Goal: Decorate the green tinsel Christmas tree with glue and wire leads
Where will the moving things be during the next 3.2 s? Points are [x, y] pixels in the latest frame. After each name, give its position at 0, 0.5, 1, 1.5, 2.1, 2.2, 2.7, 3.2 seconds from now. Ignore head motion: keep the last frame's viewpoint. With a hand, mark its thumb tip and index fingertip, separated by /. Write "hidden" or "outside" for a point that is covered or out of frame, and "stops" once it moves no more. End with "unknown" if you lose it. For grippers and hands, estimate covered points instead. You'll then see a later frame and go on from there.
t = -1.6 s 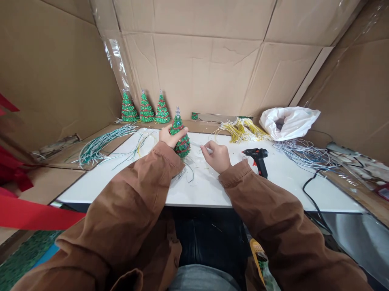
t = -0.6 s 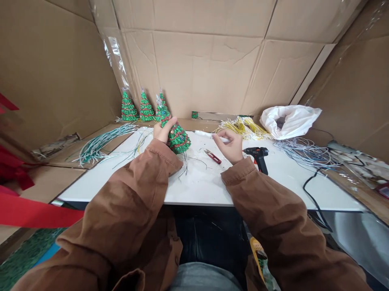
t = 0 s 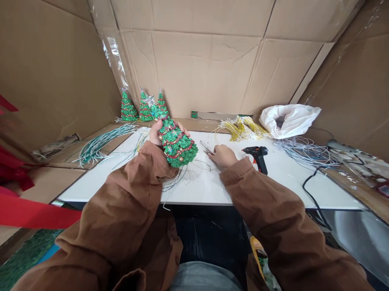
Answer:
green tinsel Christmas tree with wire leads: [174, 141] [175, 141] [180, 139] [184, 143] [185, 143] [185, 142] [181, 138] [176, 139]
small red-handled pliers: [209, 152] [210, 151] [207, 142] [198, 145] [206, 150] [206, 150] [213, 138] [206, 148]
left hand: [160, 116]/[180, 128] [164, 118]/[180, 129] [187, 126]/[181, 136] [189, 128]/[188, 136] [187, 130]/[189, 136] [188, 130]/[187, 136] [169, 119]/[188, 130] [161, 114]/[183, 125]
right hand: [209, 157]/[214, 154] [215, 155]/[211, 150] [203, 143]/[204, 144] [201, 142]/[196, 152] [196, 152]/[197, 157] [196, 152]/[198, 157] [207, 138]/[208, 143] [210, 141]/[206, 131]

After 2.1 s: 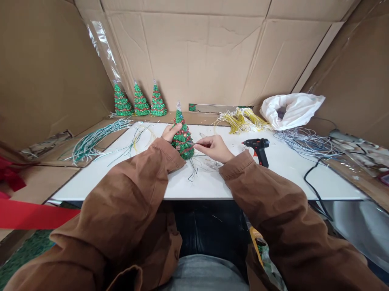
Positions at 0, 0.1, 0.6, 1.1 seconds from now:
green tinsel Christmas tree with wire leads: [182, 137] [182, 136] [176, 132] [172, 133]
small red-handled pliers: [204, 144] [204, 144] [211, 131] [204, 142]
left hand: [184, 123]/[186, 129] [185, 123]/[184, 129] [163, 111]/[184, 123] [154, 105]/[179, 118]
right hand: [194, 147]/[195, 151] [194, 147]/[197, 152] [206, 131]/[206, 136] [208, 135]/[203, 124]

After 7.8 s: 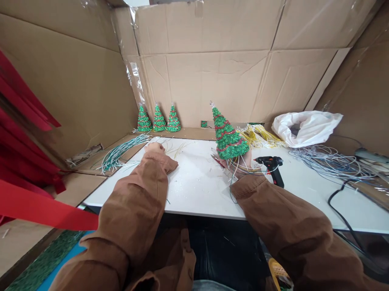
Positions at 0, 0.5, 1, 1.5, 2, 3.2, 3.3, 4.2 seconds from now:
green tinsel Christmas tree with wire leads: [227, 137] [205, 137] [194, 149] [200, 154] stops
small red-handled pliers: [217, 159] [217, 159] [218, 158] [215, 155] hidden [226, 149] stops
left hand: [166, 152]/[163, 153] [188, 130]/[199, 136] [193, 140]/[198, 140] [207, 149]/[203, 147] [201, 141]/[202, 148] [199, 149]/[198, 140] [198, 148]/[200, 141] [198, 154]/[202, 141]
right hand: [245, 142]/[232, 141] [217, 152]/[219, 145] [220, 161]/[223, 160] [216, 159]/[218, 159] unknown

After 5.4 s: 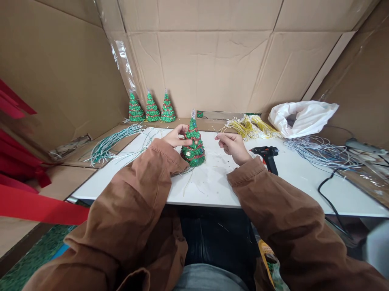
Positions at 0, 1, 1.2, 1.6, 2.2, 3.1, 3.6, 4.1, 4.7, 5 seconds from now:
small red-handled pliers: [220, 141] [203, 152] [205, 152] [203, 153] [204, 150] [203, 147] [205, 149] [207, 152] [202, 152] [210, 155]
left hand: [193, 144]/[191, 132] [202, 142]/[197, 137] [201, 142]/[198, 138] [200, 142]/[197, 137] [203, 140]/[197, 137] [204, 139]/[197, 136] [203, 139]/[197, 136] [203, 141]/[198, 138] stops
right hand: [216, 136]/[215, 142] [208, 156]/[210, 159] [210, 155]/[209, 158] [207, 157]/[207, 158] [205, 152]/[208, 155] [207, 151]/[208, 152] unknown

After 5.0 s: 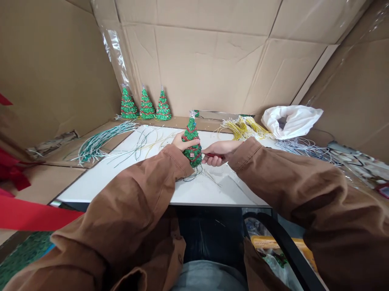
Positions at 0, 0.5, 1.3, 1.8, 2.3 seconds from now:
small red-handled pliers: [210, 154] [205, 160] [205, 156] [202, 159] [199, 158]

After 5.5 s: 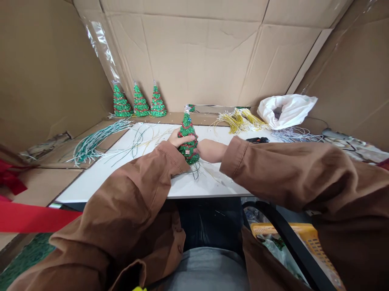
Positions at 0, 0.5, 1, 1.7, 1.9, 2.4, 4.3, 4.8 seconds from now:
green tinsel Christmas tree with wire leads: [188, 141] [188, 142] [188, 140] [182, 139] [182, 140] [184, 141] [182, 124] [178, 132]
small red-handled pliers: [196, 150] [198, 152] [199, 148] [209, 135] [206, 139] [200, 151] [201, 128] [206, 127]
left hand: [196, 139]/[195, 135] [198, 138]/[193, 134] [198, 138]/[194, 134] [179, 126]/[189, 127] [179, 129]/[189, 129] [187, 134]/[193, 132] [176, 117]/[184, 117] [176, 124]/[183, 123]
right hand: [196, 154]/[200, 160] [197, 155]/[198, 160] [198, 150]/[201, 158] [206, 136]/[214, 145] [205, 140]/[214, 151] [201, 148]/[207, 164] [200, 130]/[198, 129] [207, 127]/[204, 127]

